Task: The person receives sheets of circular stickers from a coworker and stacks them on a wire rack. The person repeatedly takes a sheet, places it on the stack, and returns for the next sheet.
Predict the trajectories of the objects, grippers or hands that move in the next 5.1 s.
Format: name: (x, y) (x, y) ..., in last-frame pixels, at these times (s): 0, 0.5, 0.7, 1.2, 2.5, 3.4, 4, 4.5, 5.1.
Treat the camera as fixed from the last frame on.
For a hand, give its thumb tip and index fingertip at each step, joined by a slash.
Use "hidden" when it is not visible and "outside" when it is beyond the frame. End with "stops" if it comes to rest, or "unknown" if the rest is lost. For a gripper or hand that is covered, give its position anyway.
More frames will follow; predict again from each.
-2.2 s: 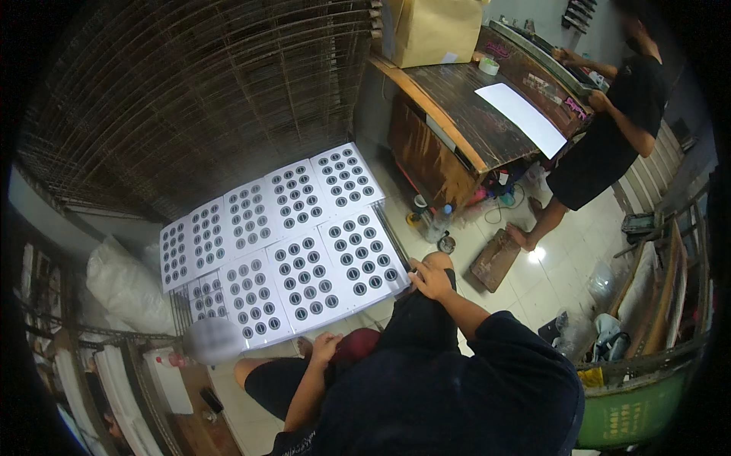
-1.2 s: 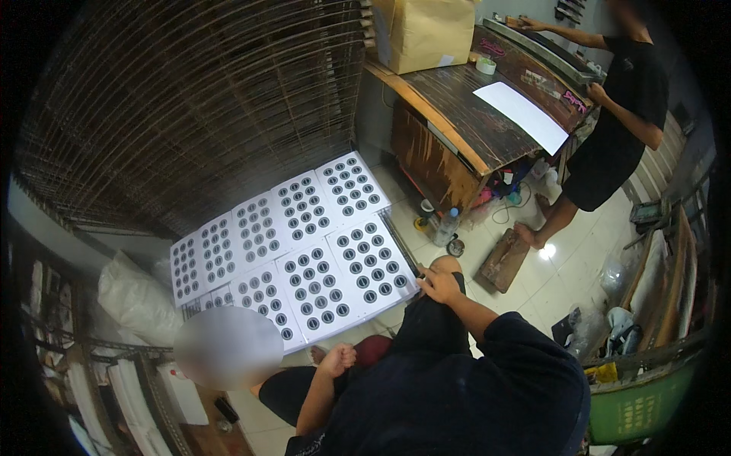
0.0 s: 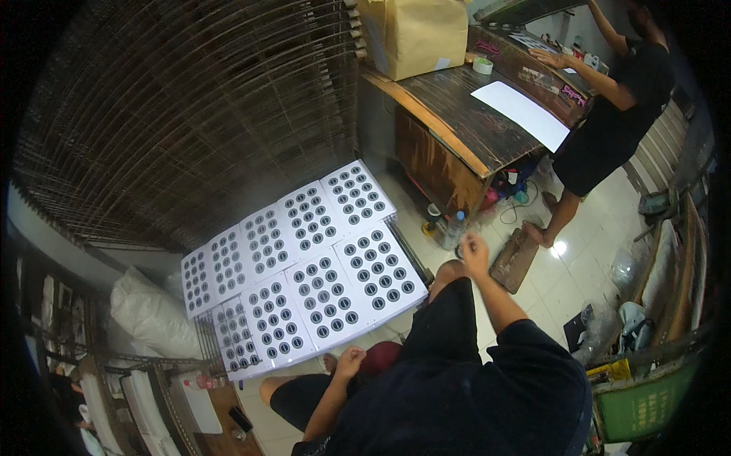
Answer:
white sheet of round black stickers: (539, 48) (539, 48) (539, 48) (498, 126) (212, 328) (234, 340) (236, 344) (239, 341) (230, 336)
left hand: (365, 352)/(362, 351) (363, 353)/(360, 352) (362, 355)/(359, 354) (366, 356)/(362, 353) (235, 375)/(230, 374) (247, 373)/(243, 373) (250, 373)/(245, 374) (251, 370)/(250, 372) (306, 356)/(305, 350)
right hand: (462, 240)/(466, 234) (580, 147)/(563, 151) (584, 142)/(562, 146) (538, 144)/(534, 140) (452, 280)/(456, 261) (471, 278)/(472, 262) (473, 278)/(468, 264) (479, 280)/(469, 271) (313, 125)/(312, 100)

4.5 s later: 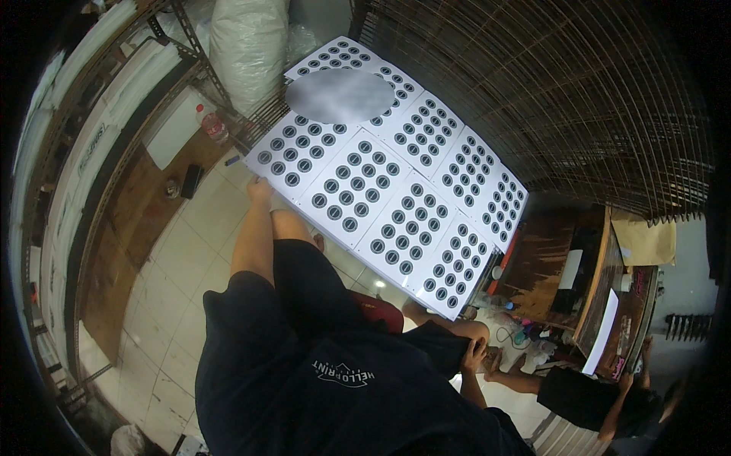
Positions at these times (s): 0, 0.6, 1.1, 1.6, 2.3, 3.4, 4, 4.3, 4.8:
white sheet of round black stickers: (295, 146) (314, 141) stops
hinged wire rack shelf: hidden hidden (507, 68) (425, 174) (435, 176) stops
white sheet of round black stickers: hidden hidden hidden hidden (650, 332) (600, 325) (559, 258) (529, 216) (514, 203)
left hand: (266, 176)/(260, 173) (350, 249)/(352, 240) (344, 238)/(343, 232) (345, 244)/(345, 238) (346, 251)/(344, 242) (297, 245)/(303, 244) (292, 249)/(298, 250) (289, 244)/(296, 246) (287, 238)/(290, 242)
right hand: (469, 348)/(475, 337) (607, 198)/(623, 192) (609, 186)/(613, 180) (429, 291)/(436, 287) (555, 348)/(553, 347) (591, 359)/(590, 352) (534, 293)/(542, 288) (508, 239)/(515, 238) (492, 224)/(499, 225)

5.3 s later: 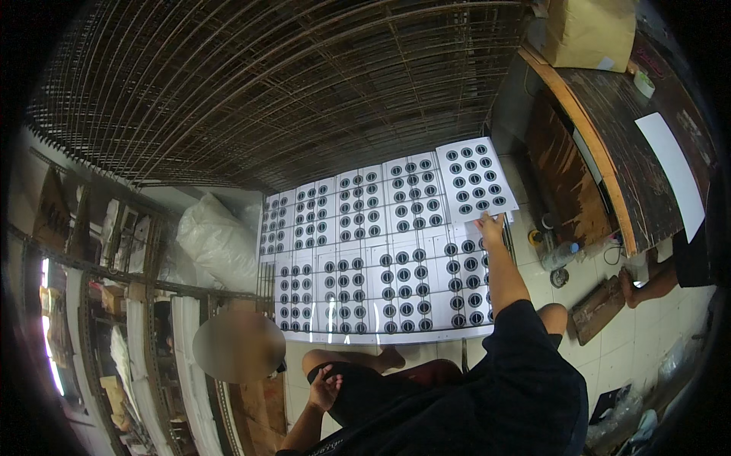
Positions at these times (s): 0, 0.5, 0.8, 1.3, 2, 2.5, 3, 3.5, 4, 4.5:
left hand: (320, 368)/(330, 367) (320, 368)/(331, 367) (319, 368)/(330, 366) (321, 367)/(331, 365) (433, 369)/(430, 358) (427, 355)/(424, 347) (427, 354)/(426, 347) (440, 348)/(435, 342) (444, 344)/(438, 337) (442, 344)/(438, 336)
right hand: (483, 213)/(496, 206) (488, 212)/(499, 216) (492, 210)/(499, 215) (505, 251)/(523, 238) (602, 245)/(630, 233) (601, 248)/(629, 236) (597, 242)/(627, 230) (603, 232)/(634, 223) (602, 239)/(633, 226) (603, 229)/(632, 218)

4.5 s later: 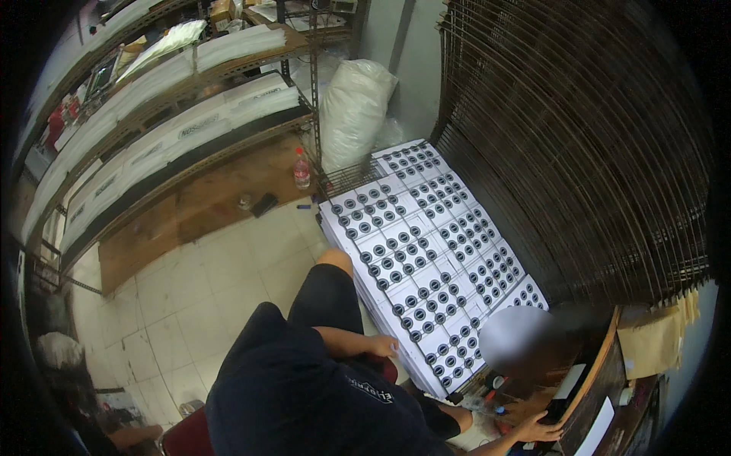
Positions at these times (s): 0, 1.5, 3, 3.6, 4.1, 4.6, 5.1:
left hand: (395, 357)/(397, 350) (385, 349)/(386, 343) (384, 348)/(384, 343) (383, 347)/(383, 342) stops
right hand: (551, 412)/(565, 424) (543, 418)/(561, 427) (547, 426)/(560, 429) outside outside outside (562, 452)/(569, 448)

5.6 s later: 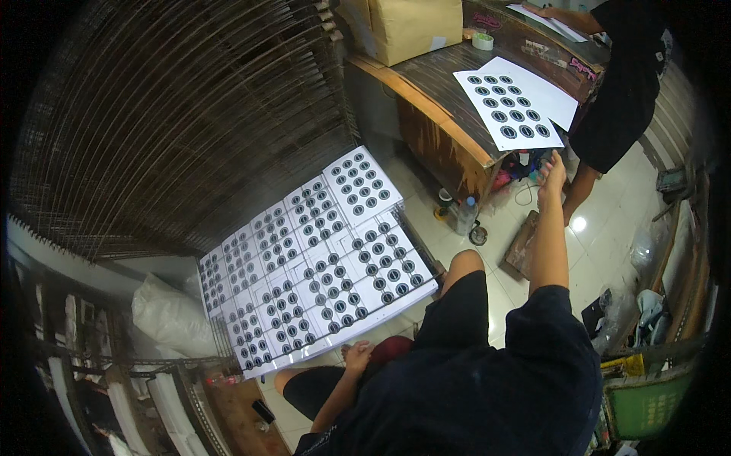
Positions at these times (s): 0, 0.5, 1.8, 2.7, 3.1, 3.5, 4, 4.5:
white sheet of round black stickers: (507, 108) (512, 109) (295, 232) (310, 211) stops
left hand: (373, 346)/(369, 343) (375, 344)/(372, 339) (321, 271)/(310, 269) (330, 246)/(320, 247) (329, 246)/(323, 248) (330, 247)/(323, 250) (356, 283)/(350, 281) (337, 334)/(333, 331)
right hand: (554, 150)/(552, 155) (547, 143)/(547, 136) (460, 311)/(471, 273) unknown

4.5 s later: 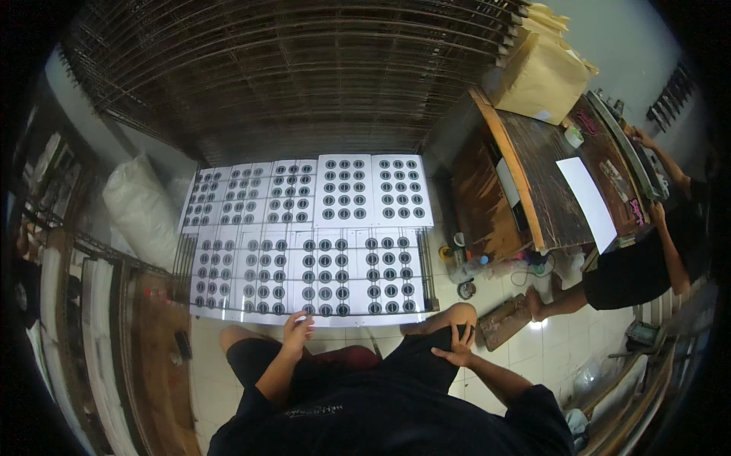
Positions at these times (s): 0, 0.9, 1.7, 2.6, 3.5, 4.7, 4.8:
white sheet of round black stickers: hidden (634, 152) (567, 208) (444, 220) (267, 196) (286, 194) (285, 194)
left hand: (310, 319)/(306, 314) (323, 339)/(318, 331) (319, 337)/(315, 330) (401, 289)/(399, 273) (266, 229)/(262, 225) (284, 229)/(278, 225) (285, 229)/(278, 225)
right hand: (431, 353)/(455, 322) (456, 326)/(468, 318) (619, 243)/(599, 231) (450, 282)/(459, 269) (452, 339)/(468, 320) stops

